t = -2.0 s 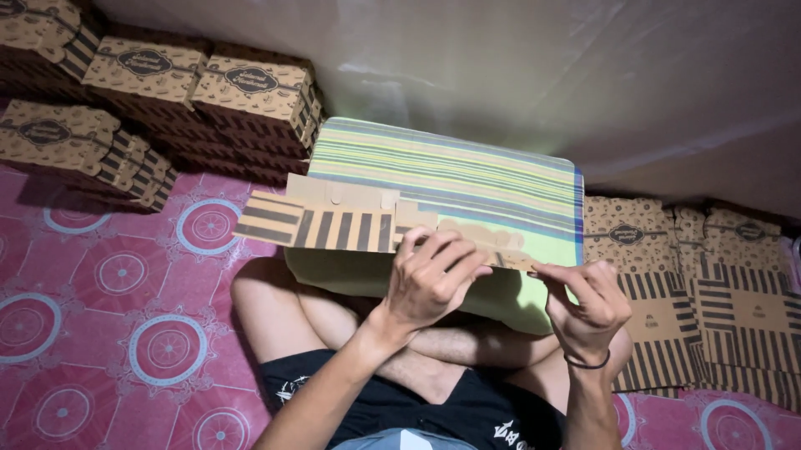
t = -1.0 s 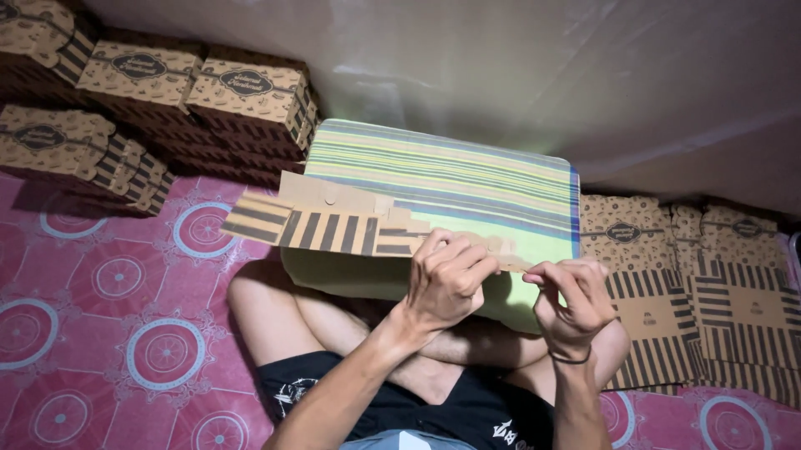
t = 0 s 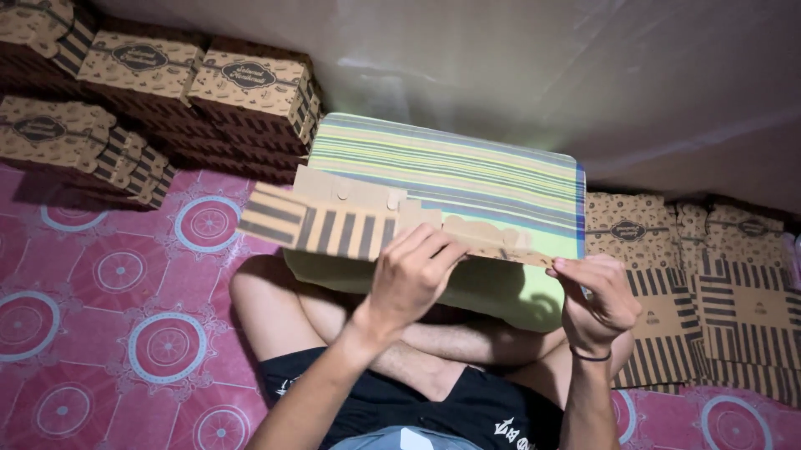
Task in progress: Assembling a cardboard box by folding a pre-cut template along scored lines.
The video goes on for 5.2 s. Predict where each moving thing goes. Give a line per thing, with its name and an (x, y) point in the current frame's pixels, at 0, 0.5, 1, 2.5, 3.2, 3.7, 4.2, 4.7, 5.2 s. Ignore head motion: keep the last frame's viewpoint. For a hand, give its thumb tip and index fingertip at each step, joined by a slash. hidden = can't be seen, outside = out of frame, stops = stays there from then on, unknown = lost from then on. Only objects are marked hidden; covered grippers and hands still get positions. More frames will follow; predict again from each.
brown printed cardboard box template: (394, 226) (417, 233) (438, 241) (444, 222) (452, 224) stops
left hand: (466, 247)/(463, 251) (450, 253)/(461, 248) (477, 304)/(488, 268) (399, 211)/(418, 199) (402, 208)/(411, 186) (423, 233)/(422, 195) (398, 219)/(405, 191) (364, 299)/(388, 269) (393, 306)/(387, 263)
right hand: (552, 259)/(555, 266) (562, 243)/(562, 249) (499, 263)/(524, 241) (488, 227)/(474, 209) (526, 223)/(516, 212) (492, 248)/(501, 207) (519, 254)/(545, 206) (508, 353)/(507, 297) (500, 335)/(515, 295)

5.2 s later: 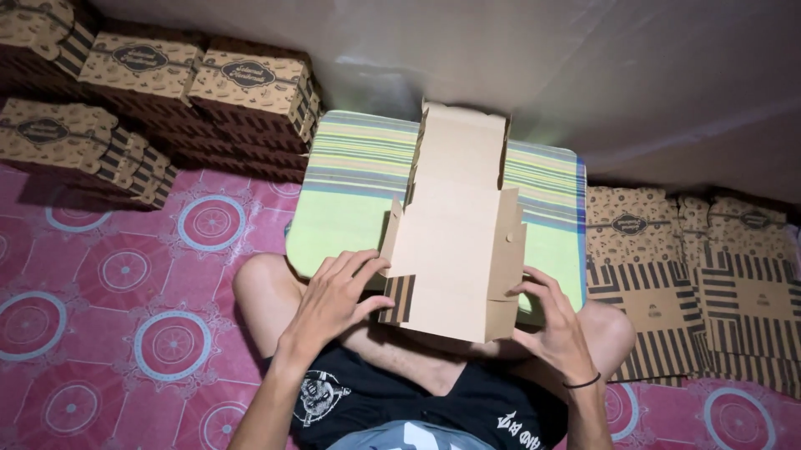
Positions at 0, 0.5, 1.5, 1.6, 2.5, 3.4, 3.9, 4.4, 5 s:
brown printed cardboard box template: (456, 220) (457, 220) (454, 204) (454, 205) (443, 204) (433, 195) stops
left hand: (393, 303)/(386, 261) (393, 335)/(393, 260) (395, 238)/(386, 245) (399, 236)/(389, 236) (487, 282)/(478, 263) (468, 258)/(473, 246) stops
right hand: (500, 332)/(516, 291) (494, 329)/(513, 271) (501, 268)/(507, 256) (502, 268)/(510, 257) (499, 271)/(498, 250) (482, 266)/(505, 237) (478, 268)/(500, 242) (482, 265)/(495, 240) (478, 264)/(493, 245)

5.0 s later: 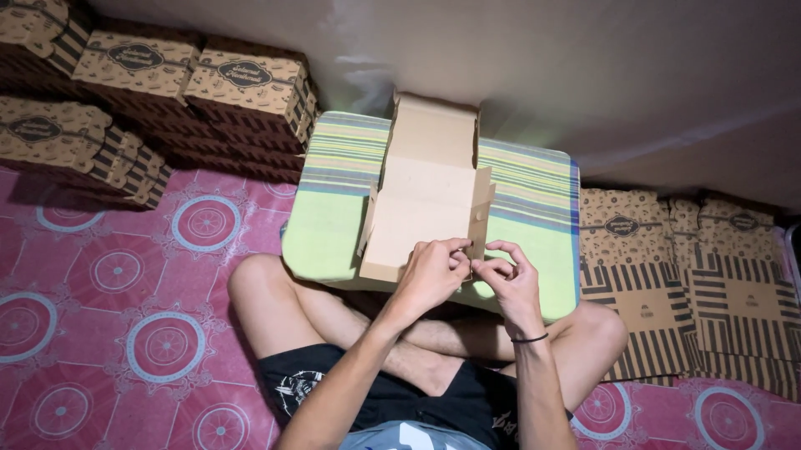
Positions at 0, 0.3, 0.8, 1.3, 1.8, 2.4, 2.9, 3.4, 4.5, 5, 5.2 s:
left hand: (464, 265)/(471, 249) (460, 265)/(470, 248) (463, 264)/(471, 246) (408, 238)/(415, 221) (378, 251)/(376, 232) (387, 247)/(382, 238) (362, 248)/(361, 236) (385, 265)/(368, 241) (379, 250)/(373, 238) (388, 260)/(379, 245) (392, 255)/(384, 248)
right hand: (472, 266)/(487, 246) (482, 265)/(489, 252) (469, 266)/(480, 250) (495, 268)/(507, 241) (497, 266)/(512, 230) (378, 271)/(398, 282) (401, 263)/(400, 273) (406, 262)/(402, 277) (398, 264)/(399, 266) stops

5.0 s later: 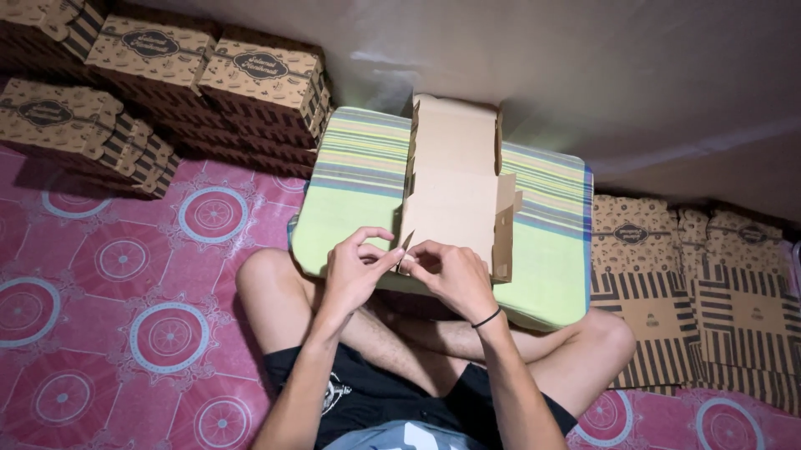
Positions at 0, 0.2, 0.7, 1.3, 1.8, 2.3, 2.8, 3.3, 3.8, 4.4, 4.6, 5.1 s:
left hand: (402, 256)/(393, 241) (408, 252)/(399, 244) (405, 258)/(402, 245) (392, 250)/(393, 219) (393, 251)/(398, 220) (405, 256)/(390, 213) (406, 220)/(406, 177) (418, 223)/(411, 174) (421, 219)/(423, 181) (426, 213)/(401, 179) (431, 210)/(412, 182) (421, 194)/(418, 203)
right hand: (410, 267)/(411, 261) (413, 263)/(412, 261) (417, 258)/(415, 265) (488, 255)/(525, 227) (489, 276)/(506, 267) (488, 266)/(513, 252) (486, 245)/(525, 194) (495, 243)/(513, 193) (491, 207)/(493, 188) (500, 217)/(525, 197) (506, 214)/(533, 192) (504, 221)/(498, 188)

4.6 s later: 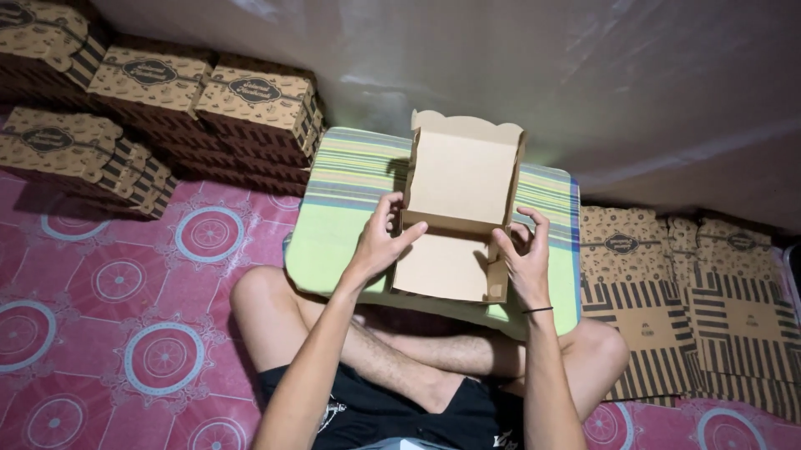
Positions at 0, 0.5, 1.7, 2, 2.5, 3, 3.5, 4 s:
left hand: (424, 228)/(405, 201) (414, 212)/(412, 221) (434, 216)/(440, 221) (414, 221)/(419, 222) (456, 226)/(454, 221) (449, 217)/(453, 225) (495, 240)/(497, 236) (497, 235)/(496, 239)
right hand: (496, 230)/(522, 208) (494, 237)/(487, 205) (469, 231)/(457, 224) (486, 233)/(477, 225) (469, 226)/(466, 222) (500, 226)/(497, 217) (497, 248)/(504, 233) (507, 254)/(516, 232)

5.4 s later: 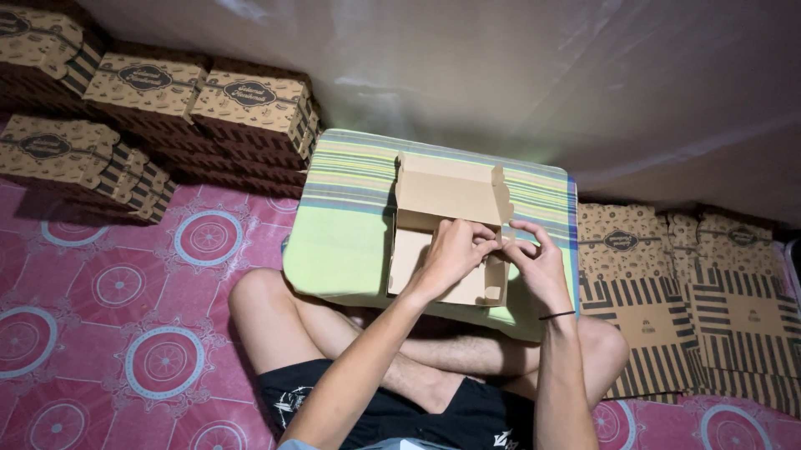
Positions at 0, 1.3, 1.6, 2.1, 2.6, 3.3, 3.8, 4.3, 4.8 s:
left hand: (492, 246)/(496, 242) (486, 235)/(493, 240) (491, 241)/(494, 238) (491, 250)/(497, 239) (491, 245)/(497, 238) (488, 240)/(493, 240) (489, 240)/(491, 244) (481, 237)/(486, 246) (474, 242)/(482, 253)

